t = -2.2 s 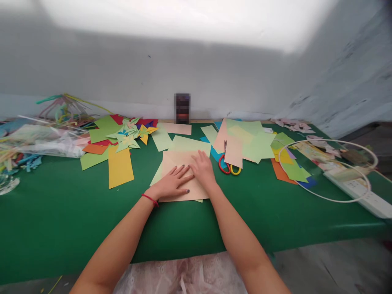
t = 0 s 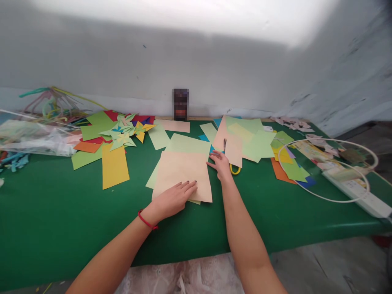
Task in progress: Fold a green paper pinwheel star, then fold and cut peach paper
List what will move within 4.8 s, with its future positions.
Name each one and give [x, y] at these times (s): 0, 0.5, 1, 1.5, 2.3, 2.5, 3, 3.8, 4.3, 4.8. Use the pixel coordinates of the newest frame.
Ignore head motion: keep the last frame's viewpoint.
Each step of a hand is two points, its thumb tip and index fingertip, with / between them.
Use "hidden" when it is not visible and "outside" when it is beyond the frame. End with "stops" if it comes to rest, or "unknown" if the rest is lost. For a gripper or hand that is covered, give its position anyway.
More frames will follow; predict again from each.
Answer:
peach square paper sheet: [184, 174] [184, 174] [184, 174] [183, 174] [183, 170] [180, 169] [173, 180] [177, 143] [182, 144] [187, 156]
left hand: [182, 199]/[198, 189] [182, 198]/[198, 187] [184, 193]/[197, 187] [184, 193]/[195, 187] [164, 163]/[165, 164] [160, 161]/[162, 160] [156, 163]/[159, 162] [151, 157]/[152, 149] [165, 131]/[164, 133] [171, 142]/[169, 135]
right hand: [211, 155]/[213, 151] [211, 155]/[212, 152] [210, 155]/[210, 151] [208, 155]/[210, 149] [205, 162]/[201, 156] [202, 167]/[197, 163] [205, 169]/[197, 171] [213, 149]/[208, 145] [192, 141]/[192, 121] [198, 137]/[198, 145]

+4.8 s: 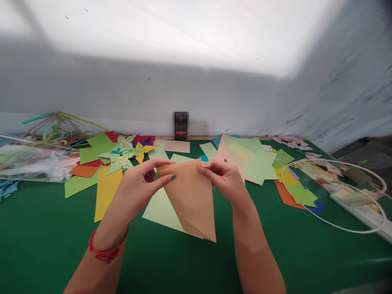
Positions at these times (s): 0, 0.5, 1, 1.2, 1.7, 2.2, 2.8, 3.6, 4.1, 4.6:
peach square paper sheet: [191, 196] [192, 190] [192, 193] [193, 194] [193, 191] [193, 187] [193, 202] [191, 204] stops
left hand: [173, 174]/[171, 165] [172, 169]/[169, 166] [173, 169]/[172, 168] [172, 169]/[171, 171] [176, 170]/[174, 167] [181, 173]/[175, 166] [176, 171]/[174, 173] [178, 174]/[176, 175] stops
right hand: [202, 169]/[201, 176] [205, 165]/[208, 174] [202, 168]/[209, 176] [202, 168]/[210, 177] [203, 167]/[213, 177] [202, 167]/[212, 174] [198, 169]/[198, 175] [199, 170]/[196, 171] stops

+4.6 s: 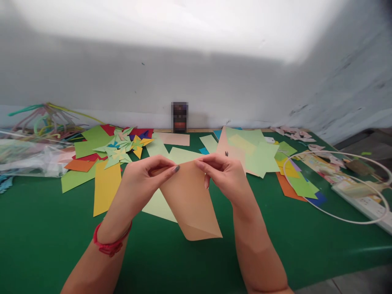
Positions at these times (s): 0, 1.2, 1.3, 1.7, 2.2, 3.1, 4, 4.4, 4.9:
peach square paper sheet: [191, 200] [193, 211] [196, 219] [202, 217] [204, 212] [192, 216] [191, 202] [188, 193] [189, 195]
left hand: [176, 167]/[175, 170] [178, 171]/[178, 177] [178, 171]/[178, 176] [173, 163]/[169, 172] [173, 159]/[168, 164] [177, 164]/[177, 172] [175, 155]/[167, 165] [172, 153]/[173, 155] [182, 159]/[184, 157]
right hand: [199, 163]/[196, 164] [195, 167]/[192, 170] [196, 166]/[192, 169] [202, 161]/[200, 162] [210, 154]/[207, 155] [190, 161]/[186, 165] [207, 148]/[204, 149] [210, 147]/[207, 147] [213, 146]/[209, 146]

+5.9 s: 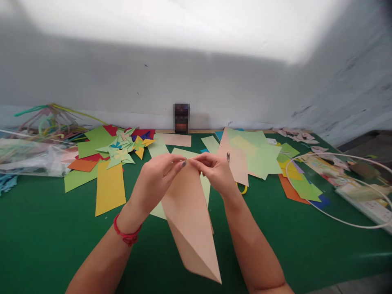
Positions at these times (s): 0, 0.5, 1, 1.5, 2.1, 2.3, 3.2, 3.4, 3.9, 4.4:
peach square paper sheet: [190, 216] [185, 215] [187, 215] [188, 217] [198, 203] [198, 200] [192, 200] [192, 194] [193, 200] [193, 181]
left hand: [181, 163]/[184, 160] [179, 164]/[180, 170] [179, 164]/[179, 171] [180, 165]/[180, 172] [173, 159]/[172, 165] [175, 154]/[175, 153] [173, 150]/[174, 154] [172, 149]/[176, 152] [182, 155]/[183, 161] [190, 161]/[190, 160]
right hand: [194, 160]/[190, 163] [189, 164]/[186, 167] [190, 164]/[186, 166] [189, 164]/[187, 168] [202, 154]/[200, 157] [205, 153]/[202, 156] [206, 151]/[204, 154] [206, 150]/[204, 154] [209, 147]/[208, 151] [214, 145]/[211, 148]

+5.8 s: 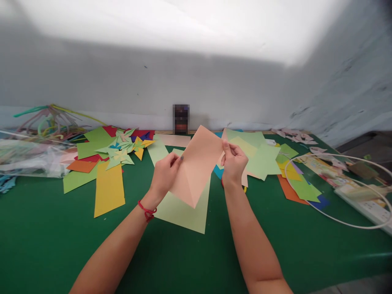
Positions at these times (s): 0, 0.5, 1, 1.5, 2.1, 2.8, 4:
peach square paper sheet: [197, 167] [203, 161] [204, 161] [204, 159] [199, 199] [204, 186] [198, 173]
left hand: [182, 158]/[181, 166] [185, 160]/[182, 167] [185, 159]/[183, 166] [177, 151]/[178, 145] [186, 165]/[185, 168] [184, 156]/[192, 160] [189, 160]/[189, 170]
right hand: [227, 142]/[223, 145] [235, 141]/[231, 144] [237, 141]/[232, 144] [220, 143]/[218, 146] [208, 157]/[206, 159] [216, 151]/[215, 153] [231, 142]/[227, 145]

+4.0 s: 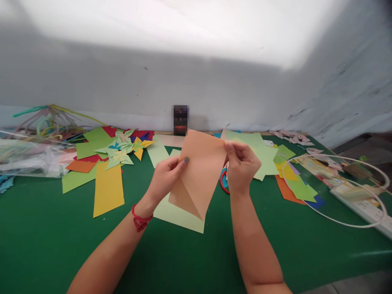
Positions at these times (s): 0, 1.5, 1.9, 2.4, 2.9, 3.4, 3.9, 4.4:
peach square paper sheet: [197, 172] [205, 168] [215, 159] [195, 156] [186, 183] [180, 185] [181, 185] [173, 194]
left hand: [188, 160]/[188, 170] [196, 169]/[192, 177] [192, 181]/[185, 188] [182, 170]/[174, 144] [176, 195]/[186, 188] [182, 205]/[187, 192] [177, 205]/[186, 199] [184, 213]/[184, 216]
right hand: [229, 143]/[226, 145] [236, 140]/[231, 142] [250, 138]/[244, 141] [232, 150]/[228, 153] [209, 185]/[207, 186] [205, 184]/[202, 185] [206, 180]/[198, 189] [203, 185]/[197, 185]

